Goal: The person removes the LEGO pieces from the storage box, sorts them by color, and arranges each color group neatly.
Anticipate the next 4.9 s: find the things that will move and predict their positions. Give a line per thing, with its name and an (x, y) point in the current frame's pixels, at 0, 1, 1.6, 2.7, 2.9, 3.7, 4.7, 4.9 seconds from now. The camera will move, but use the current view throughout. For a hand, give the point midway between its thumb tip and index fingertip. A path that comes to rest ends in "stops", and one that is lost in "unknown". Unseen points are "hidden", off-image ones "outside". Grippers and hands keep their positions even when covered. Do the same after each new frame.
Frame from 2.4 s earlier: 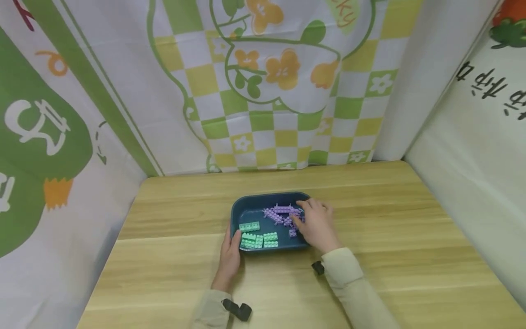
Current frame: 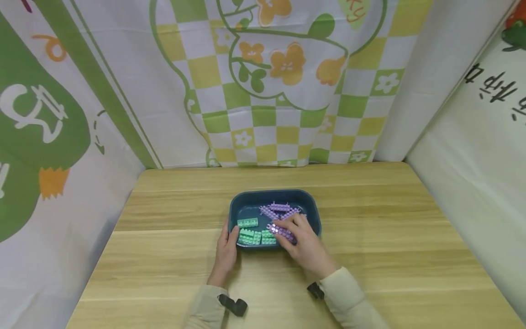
long purple brick: (280, 231) (261, 266) (254, 273) (254, 276) (253, 277) (254, 277) (260, 277) (260, 277)
right hand: (277, 230) (257, 267) (257, 273) (257, 275) (257, 276) (257, 277) (264, 261) (278, 238)

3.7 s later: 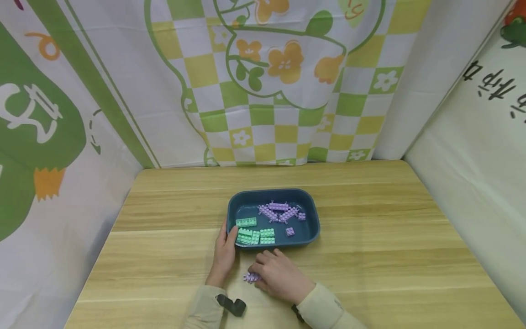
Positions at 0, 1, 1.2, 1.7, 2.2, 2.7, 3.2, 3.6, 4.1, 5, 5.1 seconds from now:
right hand: (256, 277) (262, 260) (276, 238) (294, 214) (295, 218) (291, 226) (291, 229) (292, 230) (293, 232) (294, 223) (294, 222)

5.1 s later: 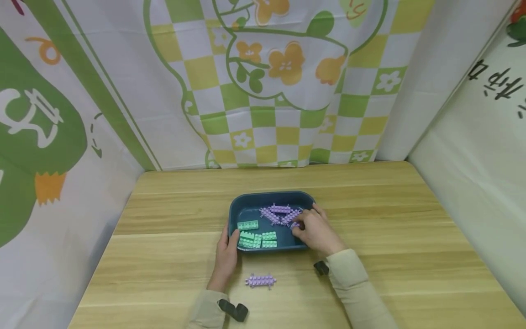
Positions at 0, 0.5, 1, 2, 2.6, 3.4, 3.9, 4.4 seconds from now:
small square purple brick: (295, 226) (292, 225) (283, 248) (282, 267) (279, 268) (279, 275) stops
right hand: (296, 225) (293, 225) (284, 249) (285, 269) (283, 268) (284, 278) stops

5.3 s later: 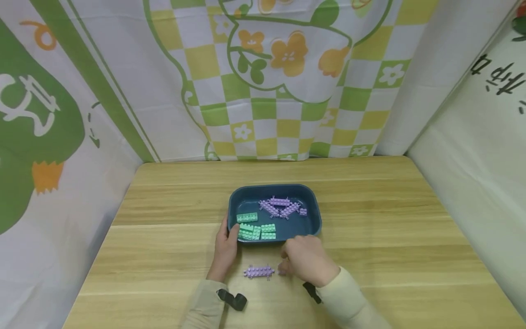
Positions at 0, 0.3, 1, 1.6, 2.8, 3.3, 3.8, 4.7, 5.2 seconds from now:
long purple brick: (290, 210) (290, 210) (289, 211) (288, 213) (287, 216) (288, 213) (292, 215) (299, 222) (298, 232)
right hand: (287, 266) (293, 236) (295, 208) (294, 212) (295, 215) (295, 213) (299, 215) (307, 223) (303, 232)

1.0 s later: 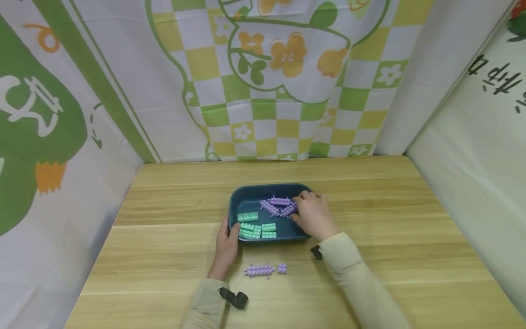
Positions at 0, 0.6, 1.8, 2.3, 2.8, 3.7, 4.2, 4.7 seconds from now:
long purple brick: (289, 210) (288, 212) (287, 216) (288, 212) (292, 214) (299, 221) (298, 230) (301, 234)
right hand: (295, 208) (294, 212) (295, 215) (295, 212) (299, 214) (306, 222) (303, 230) (307, 235)

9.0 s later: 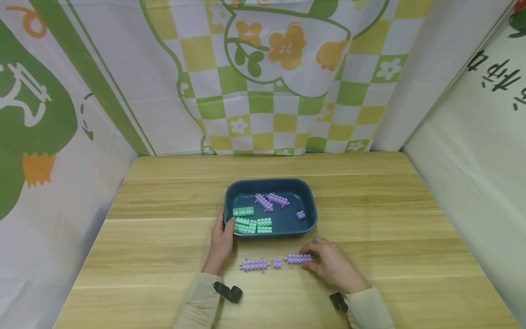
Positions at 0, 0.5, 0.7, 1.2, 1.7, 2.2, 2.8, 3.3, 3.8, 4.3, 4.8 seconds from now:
right hand: (303, 259) (303, 260) (303, 260) (304, 260) (309, 256) (306, 233) (293, 217) (285, 216) (281, 218) (278, 213) (275, 209)

